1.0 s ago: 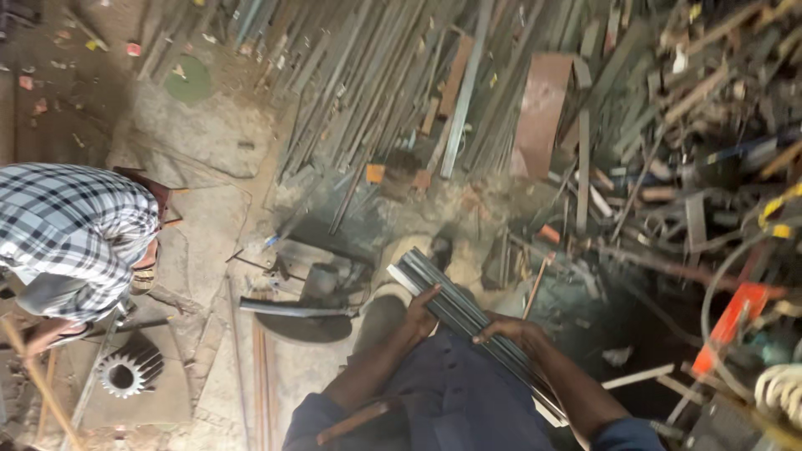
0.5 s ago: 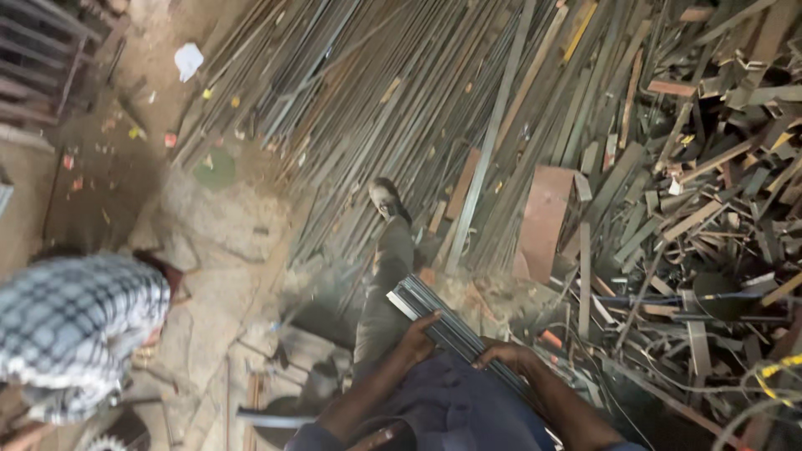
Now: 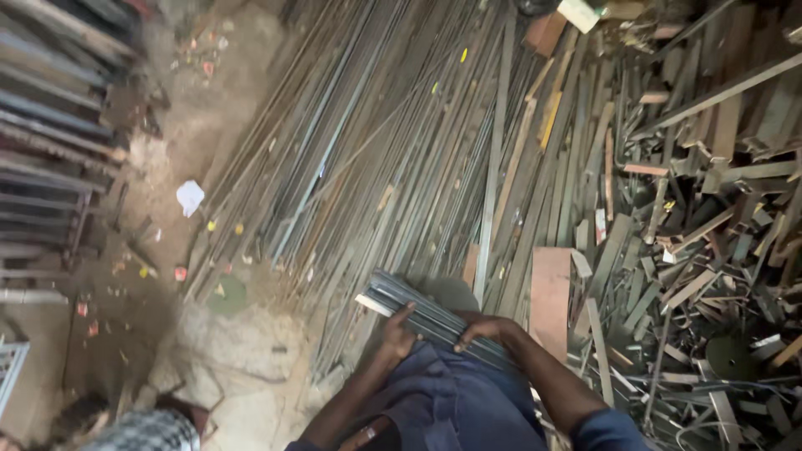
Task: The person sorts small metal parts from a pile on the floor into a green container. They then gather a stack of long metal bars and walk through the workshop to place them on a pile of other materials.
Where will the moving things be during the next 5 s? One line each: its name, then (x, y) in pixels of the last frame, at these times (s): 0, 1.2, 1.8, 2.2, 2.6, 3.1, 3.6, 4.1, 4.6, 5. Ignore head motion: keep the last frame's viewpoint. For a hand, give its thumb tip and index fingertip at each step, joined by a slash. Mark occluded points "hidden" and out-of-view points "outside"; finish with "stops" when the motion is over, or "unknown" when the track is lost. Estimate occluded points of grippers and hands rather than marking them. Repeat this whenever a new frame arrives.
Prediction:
bundle of long grey metal bars: (446, 328) outside outside outside outside outside outside outside outside outside
left hand: (414, 302)/(429, 298) outside outside outside outside outside outside outside outside outside
right hand: (459, 352)/(440, 316) (481, 19)/(475, 29) outside outside outside outside outside outside outside outside

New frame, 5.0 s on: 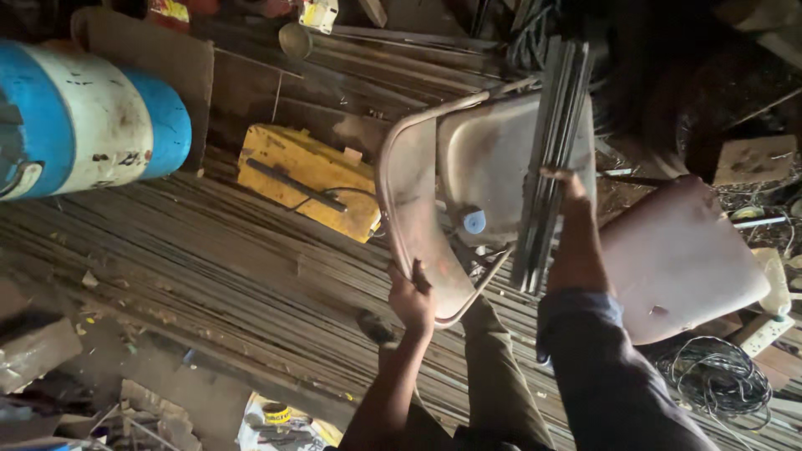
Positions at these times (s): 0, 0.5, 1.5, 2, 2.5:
bundle of long grey metal bars: (551, 169) (528, 147) (525, 136) stops
left hand: (418, 263)/(399, 259) (419, 258)/(399, 257) (353, 424)/(342, 398) outside (141, 446)/(146, 439)
right hand: (542, 169)/(532, 169) (501, 185)/(526, 140) (461, 328)/(471, 308) (254, 350)/(252, 322) outside

